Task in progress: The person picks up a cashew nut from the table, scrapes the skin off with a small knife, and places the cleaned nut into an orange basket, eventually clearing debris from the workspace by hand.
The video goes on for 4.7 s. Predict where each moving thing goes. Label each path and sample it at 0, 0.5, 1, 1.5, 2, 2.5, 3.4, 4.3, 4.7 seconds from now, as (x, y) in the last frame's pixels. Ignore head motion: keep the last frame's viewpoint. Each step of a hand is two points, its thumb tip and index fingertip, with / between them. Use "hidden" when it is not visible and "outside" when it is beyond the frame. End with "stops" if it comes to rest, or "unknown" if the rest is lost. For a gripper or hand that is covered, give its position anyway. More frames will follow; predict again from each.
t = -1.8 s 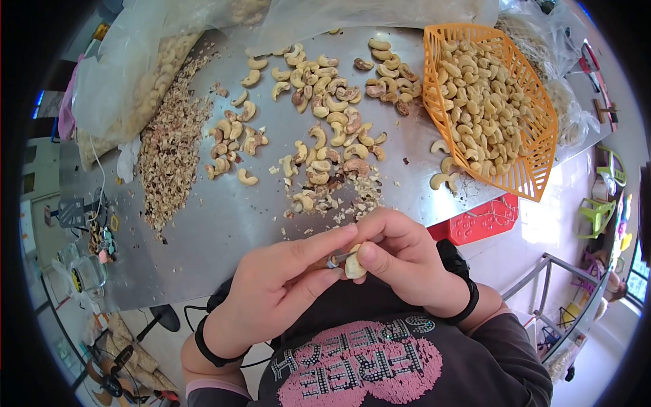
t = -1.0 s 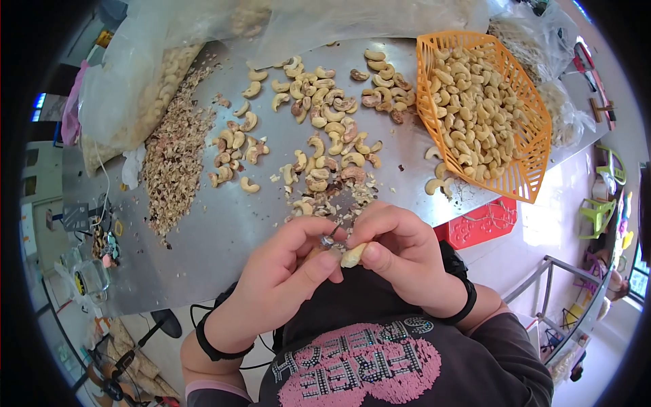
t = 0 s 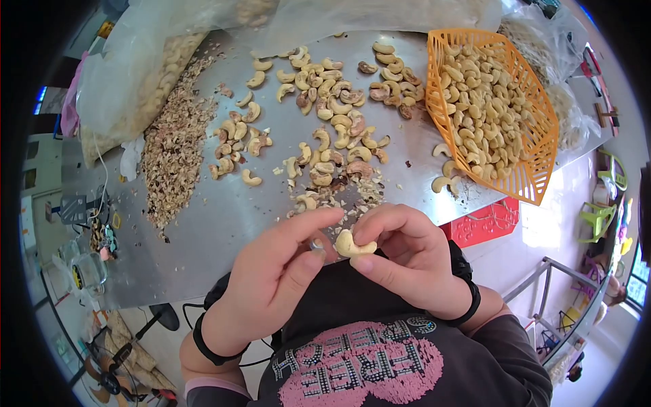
small wooden-handled knife: (316, 245) (332, 261) (328, 259) (328, 255) (327, 251) (332, 257) (330, 261) (329, 253) (250, 229)
pale cashew nut: (353, 246) (359, 249) (358, 249) (361, 248) (355, 245) (359, 248) (350, 259) (368, 249) hidden
left hand: (323, 257)/(333, 213) (329, 272)/(348, 224) (323, 267)/(342, 225) (317, 260)/(345, 233) (322, 260)/(339, 224) (326, 267)/(345, 226) (321, 275)/(337, 235) (324, 268)/(344, 228) (255, 240)/(266, 198)
right hand: (364, 263)/(362, 238) (362, 266)/(364, 239) (362, 268)/(365, 246) (360, 261)/(365, 241) (362, 261)/(366, 236) (359, 264)/(365, 240) (366, 271)/(359, 250) (393, 245)/(379, 239) (522, 156)/(543, 136)

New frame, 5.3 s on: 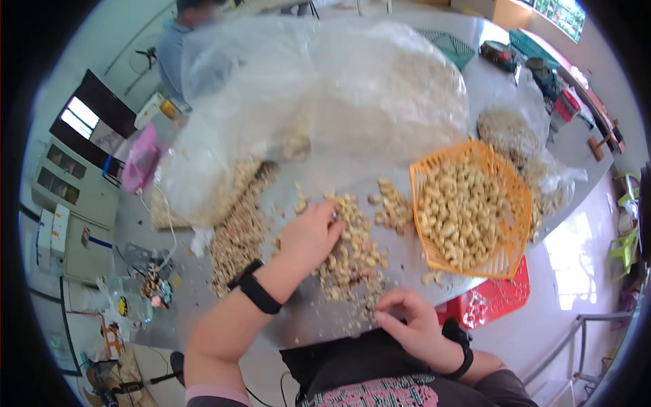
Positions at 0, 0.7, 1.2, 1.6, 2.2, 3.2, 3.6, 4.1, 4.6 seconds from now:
small wooden-handled knife: (334, 217) hidden hidden (312, 325) (313, 326) (316, 323) (304, 322) (311, 325) (326, 323)
pale cashew nut: hidden hidden hidden (326, 322) (325, 324) (333, 319) (326, 318) (333, 323) (340, 318)
left hand: (342, 225)/(331, 206) (321, 231)/(317, 220) (320, 315)/(323, 298) (319, 334)/(323, 320) (322, 337)/(325, 320) (329, 334)/(330, 315) (320, 329)/(316, 309) (331, 336)/(324, 316) (322, 328)/(334, 307)
right hand: (380, 317)/(381, 307) (367, 319)/(366, 309) (344, 324)/(342, 317) (333, 326)/(328, 314) (331, 327)/(328, 323) (339, 325)/(338, 317) (338, 328)/(337, 315) (341, 327)/(334, 317) (349, 322)/(344, 312)

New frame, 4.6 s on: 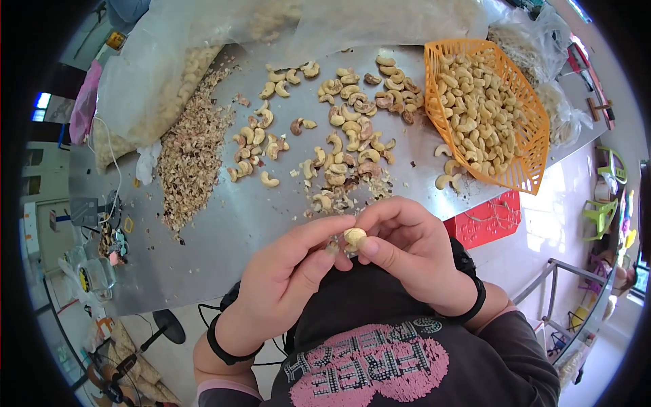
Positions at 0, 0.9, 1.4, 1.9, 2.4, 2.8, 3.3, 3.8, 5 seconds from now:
small wooden-handled knife: (332, 247) (311, 243) (310, 234) (325, 257) (331, 264) (334, 261) (333, 265) (344, 252) (305, 237)
pale cashew nut: (355, 238) (345, 241) (346, 241) (356, 232) (356, 245) (354, 257) (356, 250) (358, 246) (348, 244)
left hand: (325, 257)/(341, 219) (342, 258)/(331, 223) (337, 247)/(325, 212) (328, 264)/(328, 213) (335, 277)/(342, 227) (331, 277)/(347, 232) (332, 280)/(350, 230) (334, 265)/(352, 234) (325, 243)/(325, 229)
right hand: (372, 244)/(361, 228) (360, 255)/(352, 232) (355, 256)/(345, 232) (357, 254)/(352, 227) (352, 265)/(354, 241) (349, 274)/(358, 252) (351, 267)/(357, 248) (352, 260)/(358, 245) (356, 249)/(352, 227)

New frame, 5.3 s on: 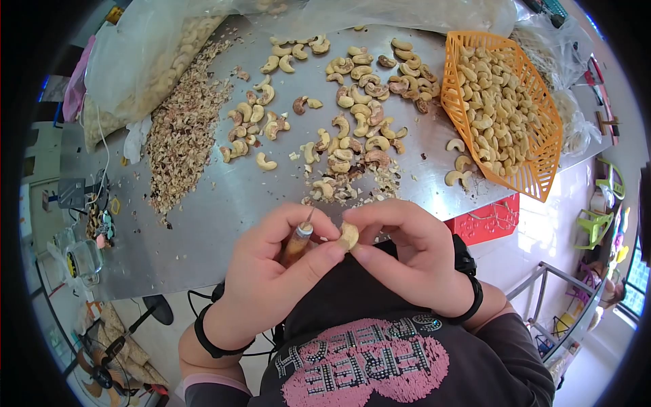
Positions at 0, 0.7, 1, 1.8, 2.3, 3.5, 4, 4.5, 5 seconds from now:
small wooden-handled knife: (300, 239) (340, 245) (331, 230) (353, 143) (362, 107) (386, 207) (353, 199) (344, 200) (293, 111)
pale cashew nut: (348, 237) (369, 233) (423, 200) hidden hidden hidden hidden hidden hidden
cream cashew nut: hidden hidden hidden hidden hidden (409, 200) (393, 219) (419, 200) hidden
left hand: (336, 249)/(329, 231) (349, 256)/(353, 222) (338, 244)/(350, 214) (361, 115)/(368, 93) (360, 122)/(361, 102) (384, 222)/(400, 168) (379, 214)/(379, 194) (377, 217)/(376, 196) (314, 116)/(309, 116)
right hand: (360, 250)/(357, 223) (382, 241)/(376, 216) (439, 207)/(438, 182) (484, 190)/(492, 176) (455, 195)/(460, 185) (417, 220)/(417, 200) (397, 235)/(402, 213) (421, 213)/(426, 193) (543, 160)/(549, 148)

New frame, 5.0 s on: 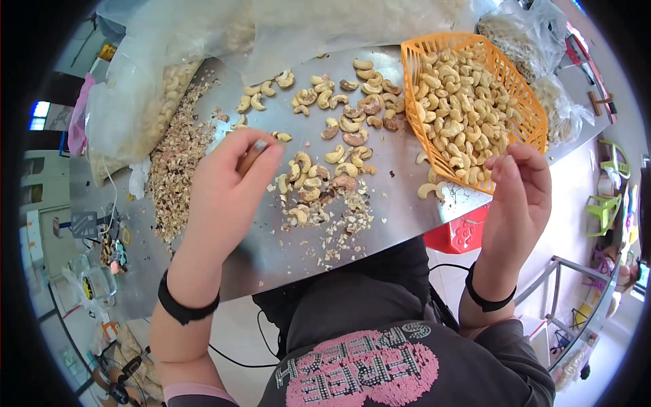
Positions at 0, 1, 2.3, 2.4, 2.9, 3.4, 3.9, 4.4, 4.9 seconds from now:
small wooden-handled knife: (253, 154) (313, 150) (331, 242) (332, 240) (332, 250) (331, 260) (328, 253) (335, 263) (326, 261)
cashew nut with brown skin patches: hidden hidden (355, 237) (354, 235) (350, 254) stops
left hand: (271, 156)/(269, 155) (311, 162)/(313, 142) (328, 256)/(347, 209) (327, 255)/(348, 210) (318, 250)/(347, 219) (324, 268)/(352, 233) (322, 263)/(345, 227) (324, 273)/(348, 235) (322, 271)/(342, 231)
right hand: (507, 161)/(514, 146) (389, 224)/(390, 212) (372, 224)/(351, 208) (371, 233)/(350, 206) (360, 272)/(348, 231) (356, 272)/(346, 232) (358, 266)/(344, 227) (366, 267)/(345, 233) (365, 263)/(341, 230)

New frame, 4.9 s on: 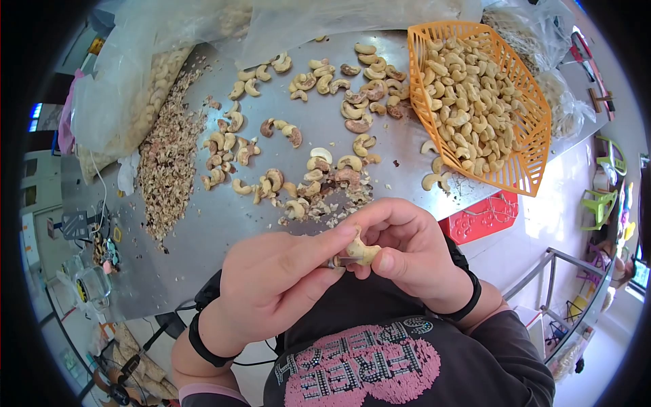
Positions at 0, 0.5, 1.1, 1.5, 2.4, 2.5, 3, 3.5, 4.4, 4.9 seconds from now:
cashew nut with brown skin patches: (362, 250) (356, 256) (354, 259) (336, 266) (305, 337) (305, 337) (302, 340) (314, 323) (288, 343) (283, 340)
left hand: (328, 271)/(351, 229) (323, 261)/(349, 229) (319, 271)/(344, 235) (310, 285)/(331, 251) (277, 352)/(286, 340) (274, 350)/(280, 346) (273, 358)/(279, 352) (279, 345)/(290, 330) (265, 359)/(270, 333) unknown
right hand: (378, 264)/(349, 227) (373, 268)/(347, 233) (362, 266)/(343, 237) (352, 272)/(333, 243) (307, 342)/(299, 322) (306, 341)/(298, 322) (304, 342)/(296, 325) (318, 325)/(310, 308) (290, 344)/(287, 330) (284, 340)/(282, 325)

